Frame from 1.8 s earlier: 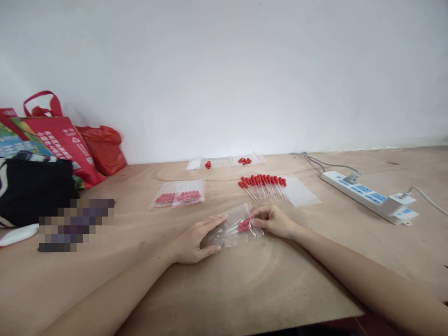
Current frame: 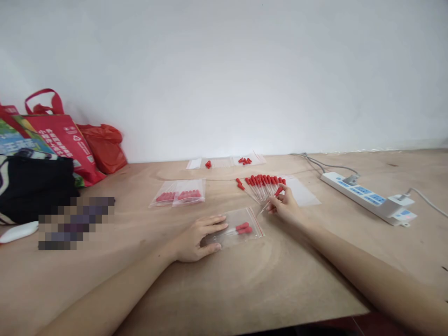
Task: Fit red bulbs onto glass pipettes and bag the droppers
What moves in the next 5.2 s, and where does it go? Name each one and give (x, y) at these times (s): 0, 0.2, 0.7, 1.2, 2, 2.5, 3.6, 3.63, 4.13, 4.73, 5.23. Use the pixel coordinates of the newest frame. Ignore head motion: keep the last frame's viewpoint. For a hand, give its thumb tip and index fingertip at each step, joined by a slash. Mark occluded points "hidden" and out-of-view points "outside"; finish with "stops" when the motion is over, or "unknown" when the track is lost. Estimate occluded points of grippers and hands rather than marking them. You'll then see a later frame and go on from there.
glass dropper with red bulb: (271, 201) (263, 202) (243, 217) (235, 223) (233, 222) (233, 222) hidden hidden hidden hidden hidden
glass dropper with red bulb: (248, 193) (248, 193) (248, 193) (248, 193) (245, 189) (271, 201) (238, 217) (238, 217) (234, 218) stops
right hand: (268, 195)/(276, 182) (262, 197)/(268, 190) (251, 209)/(255, 205) (246, 215)/(247, 227) (246, 191)/(244, 181) (273, 195)/(274, 185) (246, 214)/(249, 213) (246, 215)/(248, 214) (244, 208)/(243, 219) (243, 215)/(239, 220) (253, 195)/(250, 195)

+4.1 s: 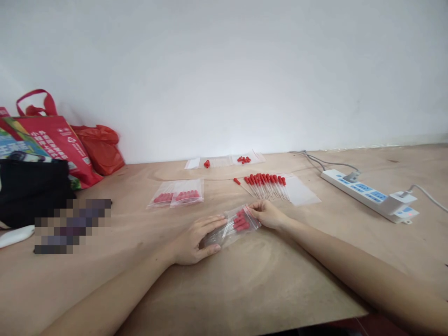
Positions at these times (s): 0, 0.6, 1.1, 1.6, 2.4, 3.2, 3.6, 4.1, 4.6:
glass dropper with red bulb: (244, 188) (244, 188) (244, 188) (242, 186) (266, 199) (259, 201) (258, 203) (238, 218) (233, 220)
left hand: (219, 248)/(228, 222) (219, 249)/(229, 223) (218, 249)/(232, 231) (218, 250)/(231, 231) (219, 249)/(232, 227) (219, 249)/(232, 229) stops
right hand: (244, 208)/(243, 219) (242, 215)/(238, 221) (252, 195)/(250, 195) (244, 186)/(244, 183) (263, 196)/(275, 180) (259, 196)/(267, 192) (258, 197)/(265, 197) (245, 217)/(247, 211) (244, 219)/(251, 217)

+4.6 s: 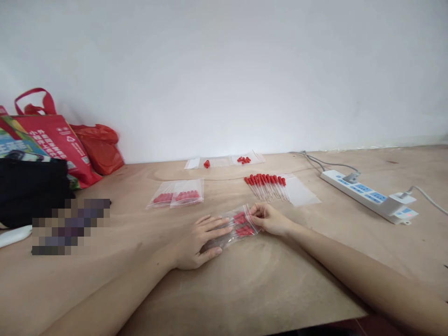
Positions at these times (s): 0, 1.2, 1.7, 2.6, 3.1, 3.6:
clear zip bag: (232, 226) (231, 226) (231, 226) (239, 199) (234, 202) (215, 191)
left hand: (220, 250)/(235, 230) (219, 249)/(233, 229) (219, 250)/(232, 229) (225, 235)/(235, 221) (237, 220)/(244, 208) (216, 199)/(219, 196)
right hand: (244, 219)/(251, 218) (244, 223)/(246, 220) (244, 216)/(249, 212) (253, 206)/(250, 202) (253, 206)/(250, 204) (295, 189)/(302, 188)

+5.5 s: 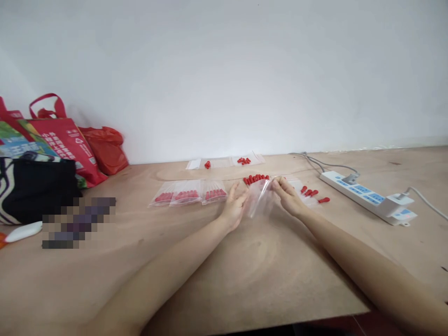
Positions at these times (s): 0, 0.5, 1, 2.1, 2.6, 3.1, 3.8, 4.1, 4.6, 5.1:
clear zip bag: (259, 197) (200, 257) (196, 232) (221, 228) stops
glass dropper with red bulb: hidden hidden hidden hidden (284, 190) (292, 185) (258, 208) stops
left hand: (248, 190)/(240, 181) (208, 215)/(213, 210) (218, 229)/(219, 212) (238, 241)/(244, 223) (238, 241)/(245, 223) (237, 240)/(239, 217) (233, 232)/(238, 215) stops
right hand: (275, 180)/(273, 188) (305, 190)/(318, 193) (307, 187)/(315, 196) (287, 183)/(287, 180) (285, 180)/(284, 178) (296, 168)/(292, 170) (268, 190)/(267, 194) stops

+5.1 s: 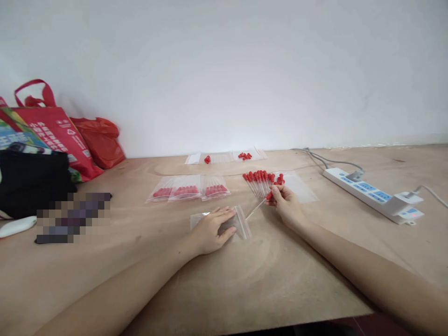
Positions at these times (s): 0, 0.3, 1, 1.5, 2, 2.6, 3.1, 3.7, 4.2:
glass dropper with red bulb: (260, 204) (259, 205) (260, 204) (258, 204) (259, 203) (258, 205) (258, 206) (245, 214) (240, 219)
left hand: (234, 230)/(239, 212) (234, 230)/(238, 212) (238, 222)/(242, 217) (235, 219)/(240, 218) (233, 216)/(240, 215) (233, 216)/(240, 216) (233, 216)/(240, 217) (234, 233)/(240, 211) (244, 227)/(249, 207)
right hand: (272, 186)/(271, 191) (270, 187)/(270, 192) (273, 186)/(272, 191) (270, 188)/(269, 192) (271, 187)/(271, 192) (270, 188)/(270, 193) (268, 189)/(268, 194) (255, 206)/(259, 206) (249, 219)/(248, 211)

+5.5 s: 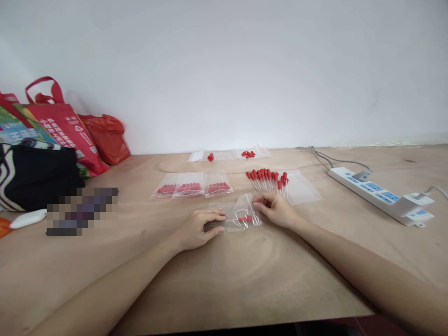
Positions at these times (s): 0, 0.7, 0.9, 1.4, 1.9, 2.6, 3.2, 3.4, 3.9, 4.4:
glass dropper with red bulb: hidden (285, 184) (289, 183) (270, 196) (249, 209) (235, 216) stops
glass dropper with red bulb: hidden (283, 189) (283, 189) (283, 189) (283, 189) (284, 190) (295, 188) (276, 192) (259, 197) (259, 202)
left hand: (222, 228)/(228, 221) (223, 229)/(221, 223) (224, 229)/(227, 216) (224, 228)/(228, 213) (225, 228)/(229, 210) (224, 228)/(228, 213) (224, 228)/(228, 213) (224, 229)/(228, 213) (224, 228)/(228, 213) (224, 228)/(227, 209)
right hand: (257, 203)/(254, 205) (284, 170)/(286, 174) (292, 164)/(292, 170) (278, 182)/(282, 183) (253, 207)/(260, 205) (286, 181)/(288, 183) (293, 179)/(292, 177) (283, 180)/(283, 178) (271, 188)/(274, 186) (267, 192)/(270, 190)

